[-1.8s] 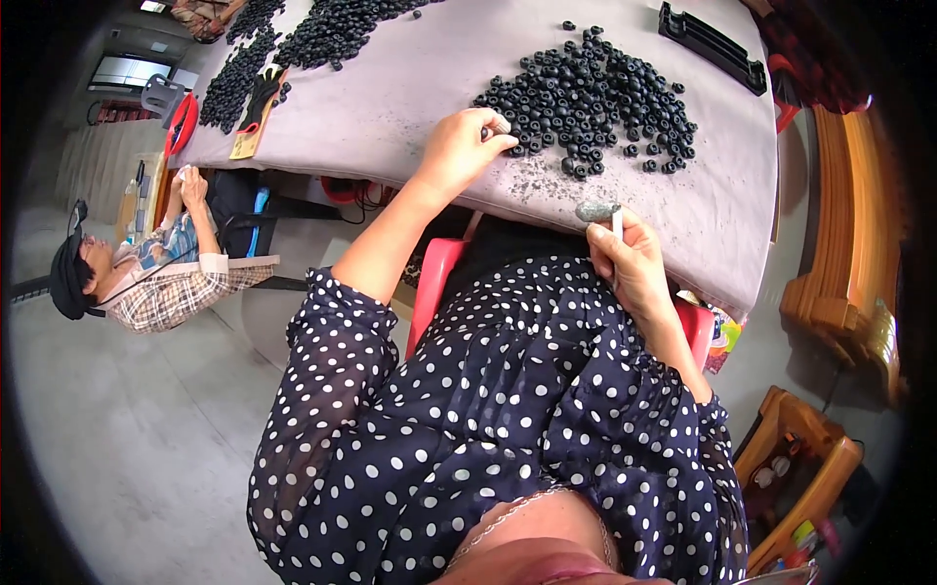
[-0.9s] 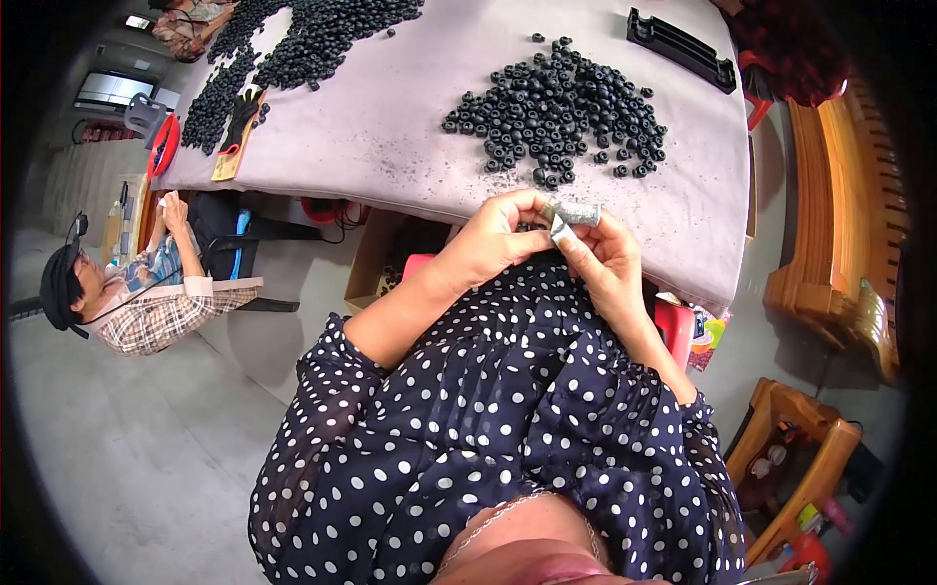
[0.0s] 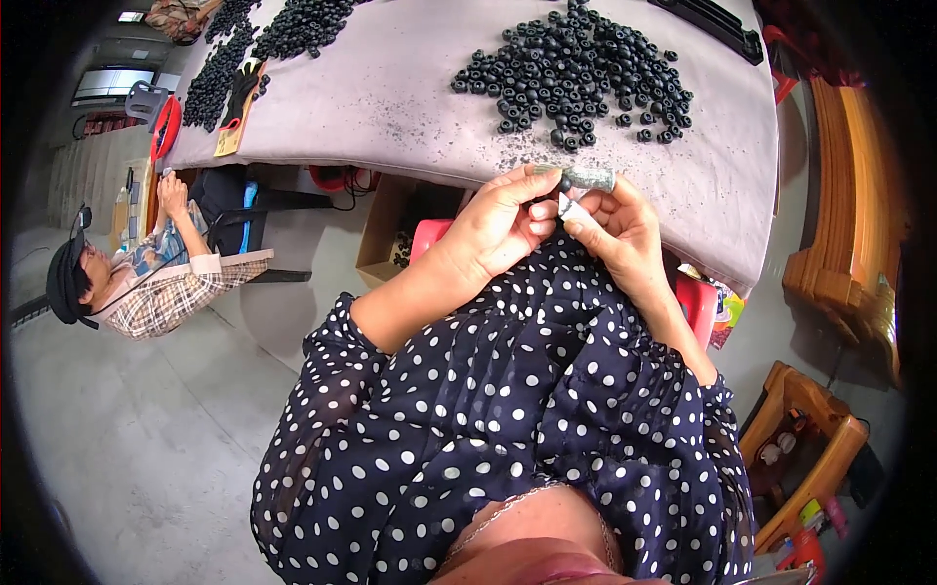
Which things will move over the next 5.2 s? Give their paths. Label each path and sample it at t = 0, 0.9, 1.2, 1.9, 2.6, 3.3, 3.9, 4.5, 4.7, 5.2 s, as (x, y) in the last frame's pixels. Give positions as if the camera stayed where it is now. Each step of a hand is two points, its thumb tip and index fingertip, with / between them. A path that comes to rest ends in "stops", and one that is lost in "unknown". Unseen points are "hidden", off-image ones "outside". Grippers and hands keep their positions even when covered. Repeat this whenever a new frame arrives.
small white-handled trimming knife: (578, 216) (580, 216) (581, 214) (610, 200) (582, 209) (584, 207) (577, 216) (613, 227) stops
black ring-shaped bead: (562, 184) (557, 196) (557, 196) (572, 210) (561, 190) (564, 207) (558, 199) hidden hidden hidden
left hand: (549, 173)/(558, 176) (550, 179)/(557, 181) (549, 179)/(555, 183) (566, 194)/(566, 195) (551, 173)/(560, 171) (556, 188)/(567, 181) (552, 182)/(567, 180) (507, 139)/(539, 147) (534, 134)/(545, 135) (557, 145)/(561, 126)
right hand: (573, 223)/(574, 188) (573, 224)/(573, 187) (574, 221)/(573, 188) (582, 209)/(585, 195) (579, 213)/(573, 189) (579, 214)/(571, 191) (573, 226)/(569, 189) (606, 194)/(594, 179) (602, 193)/(590, 181) (599, 191)/(588, 180)

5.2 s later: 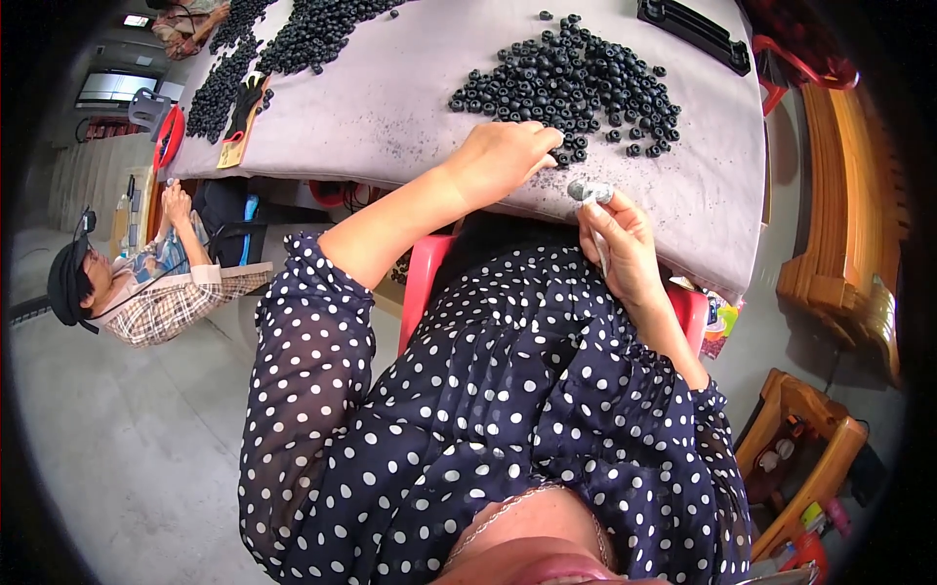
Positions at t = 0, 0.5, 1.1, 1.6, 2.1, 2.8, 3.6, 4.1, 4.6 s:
small white-handled trimming knife: (599, 238) (600, 235) (577, 206) (569, 224) (569, 227) (570, 228) (565, 224) (594, 215) (591, 223)
black ring-shaped bead: hidden hidden (550, 176) (558, 196) (555, 198) (553, 208) (551, 213) (563, 215) (556, 203)
left hand: (550, 162)/(553, 143) (551, 163)/(549, 149) (545, 158)/(555, 167) (548, 177)/(560, 188) (546, 179)/(555, 189) (545, 184)/(551, 194) (544, 194)/(544, 199) (552, 195)/(557, 203) (549, 188)/(551, 196)
right hand: (589, 205)/(579, 195) (593, 201)/(583, 194) (581, 212)/(578, 192) (565, 233)/(569, 199) (567, 233)/(566, 201) (567, 235)/(567, 203) (568, 230)/(559, 211) (576, 220)/(574, 213) (580, 216)/(577, 213)

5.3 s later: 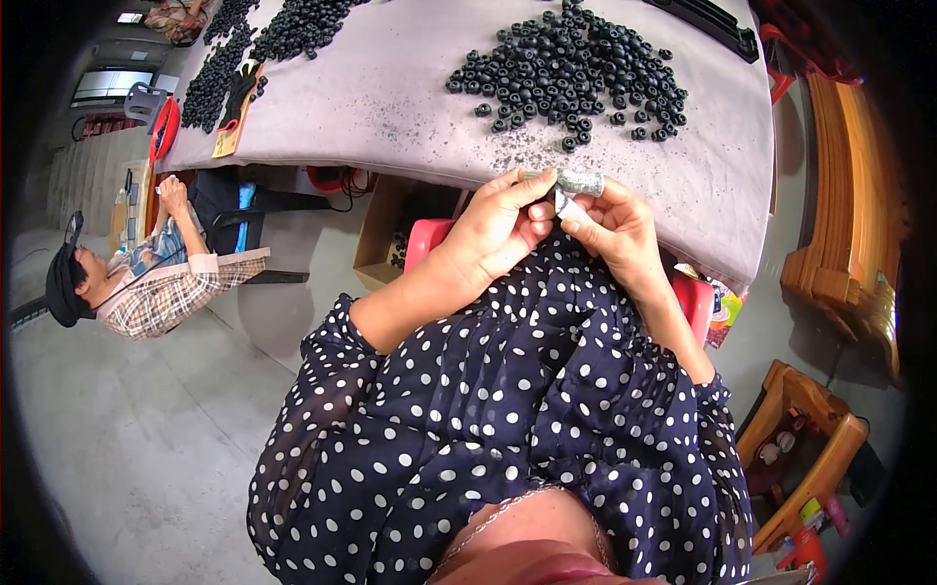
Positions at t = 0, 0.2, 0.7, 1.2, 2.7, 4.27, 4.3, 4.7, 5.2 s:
small white-handled trimming knife: (572, 212) (572, 213) (566, 212) (577, 207) (597, 225) (563, 216) stops
black ring-shaped bead: hidden hidden hidden hidden (482, 111) (550, 199) stops
left hand: (545, 170)/(550, 178) (546, 172)/(551, 182) (544, 172)/(548, 185) (549, 177)/(554, 181) (468, 115)/(468, 106) (539, 190)/(549, 180) stops
right hand: (568, 224)/(565, 186) (568, 226)/(565, 187) (567, 226)/(564, 191) (573, 211)/(565, 191) (590, 190)/(577, 195) (567, 223)/(556, 190) stops

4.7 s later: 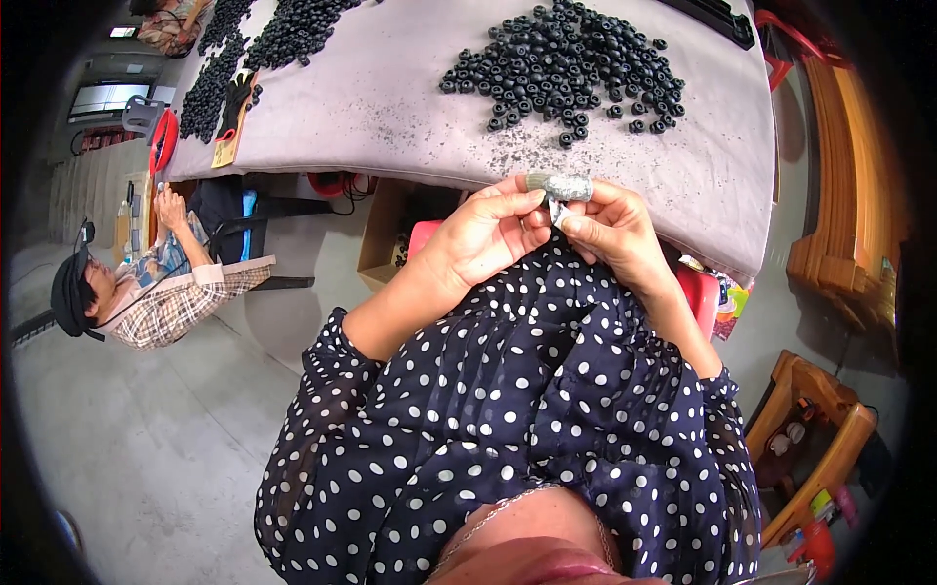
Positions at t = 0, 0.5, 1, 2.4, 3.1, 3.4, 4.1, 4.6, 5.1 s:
black ring-shaped bead: hidden hidden hidden (534, 163) (545, 193) (546, 198) stops
left hand: (535, 193)/(547, 183) (535, 192)/(549, 181) (539, 199)/(554, 187) (527, 163)/(541, 158) (537, 181)/(544, 176) (539, 186)/(552, 175) (535, 197)/(558, 178) stops

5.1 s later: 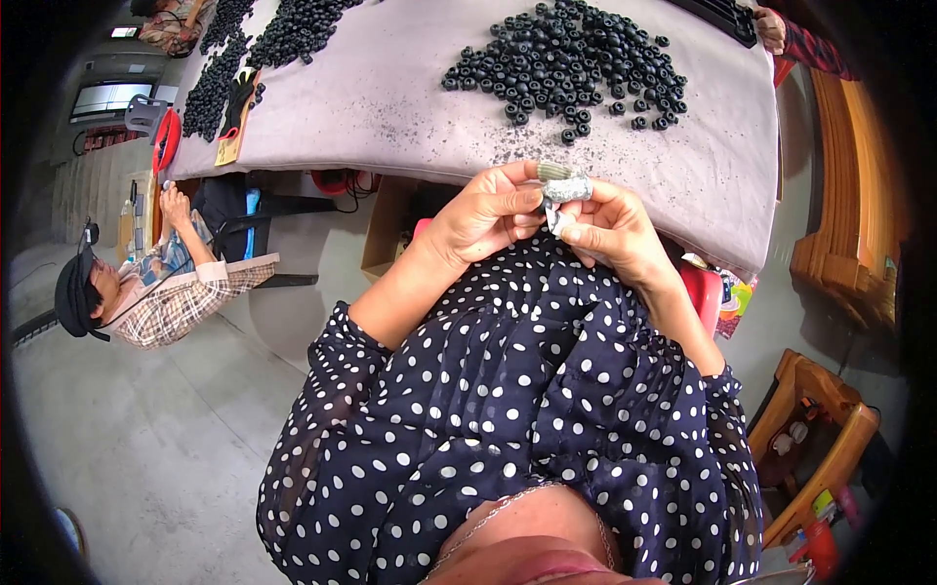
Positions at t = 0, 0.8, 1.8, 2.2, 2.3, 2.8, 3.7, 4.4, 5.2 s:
small white-handled trimming knife: (558, 222) (560, 221) (600, 199) (599, 199) (599, 199) (576, 198) (572, 214) stops
black ring-shaped bead: hidden hidden hidden hidden hidden (514, 110) (553, 186) (555, 193) (549, 196)
left hand: (538, 191)/(561, 174) (539, 196)/(563, 178) (466, 117)/(491, 120) (510, 113)/(504, 100) (512, 118)/(508, 103) (516, 120)/(511, 108) (538, 168)/(550, 174) (541, 177)/(546, 182) (537, 183)/(544, 183)
right hand: (564, 229)/(553, 198) (565, 227)/(552, 200) (568, 208)/(572, 207) (567, 209)/(569, 206) (568, 209)/(569, 205) (579, 190)/(569, 198) (561, 223)/(566, 183) (560, 224)/(559, 186) (564, 232)/(559, 187)

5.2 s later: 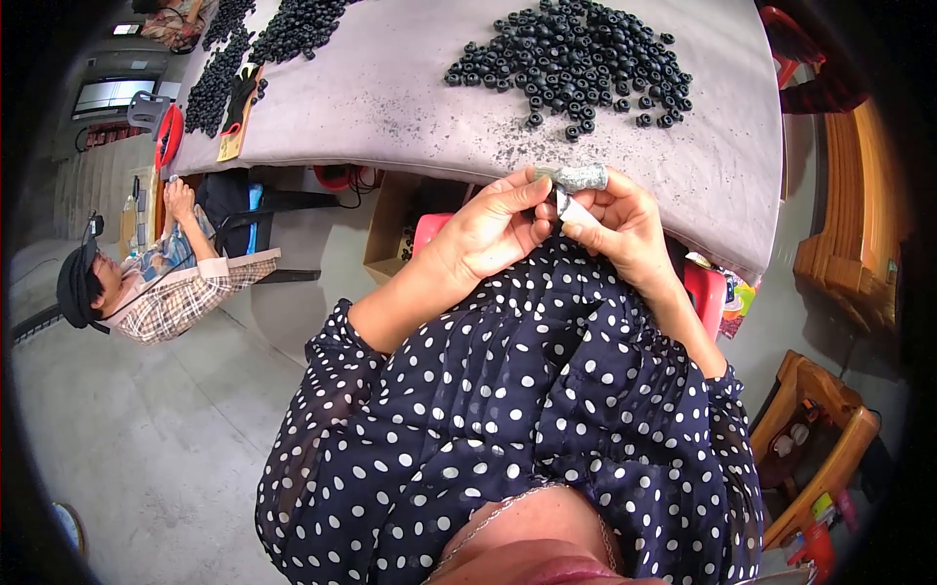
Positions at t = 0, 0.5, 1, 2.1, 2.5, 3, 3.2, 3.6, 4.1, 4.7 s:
small white-handled trimming knife: (575, 214) (575, 215) (575, 217) (565, 221) (567, 227) (567, 224) (564, 223) (576, 211) (566, 219) (605, 217)
left hand: (541, 178)/(549, 178) (539, 179)/(549, 181) (540, 182)/(550, 181) (539, 194)/(551, 184) (540, 190)/(554, 180) (538, 191)/(552, 180) (537, 191)/(554, 181) (540, 188)/(554, 182) (540, 188)/(553, 180) (496, 135)/(524, 147)
right hand: (569, 227)/(565, 182) (568, 228)/(563, 181) (569, 228)/(562, 183) (571, 227)/(565, 209) (567, 237)/(562, 204) (567, 237)/(563, 204) (568, 230)/(559, 203) (575, 220)/(561, 194) (568, 229)/(560, 192) (595, 185)/(582, 166)

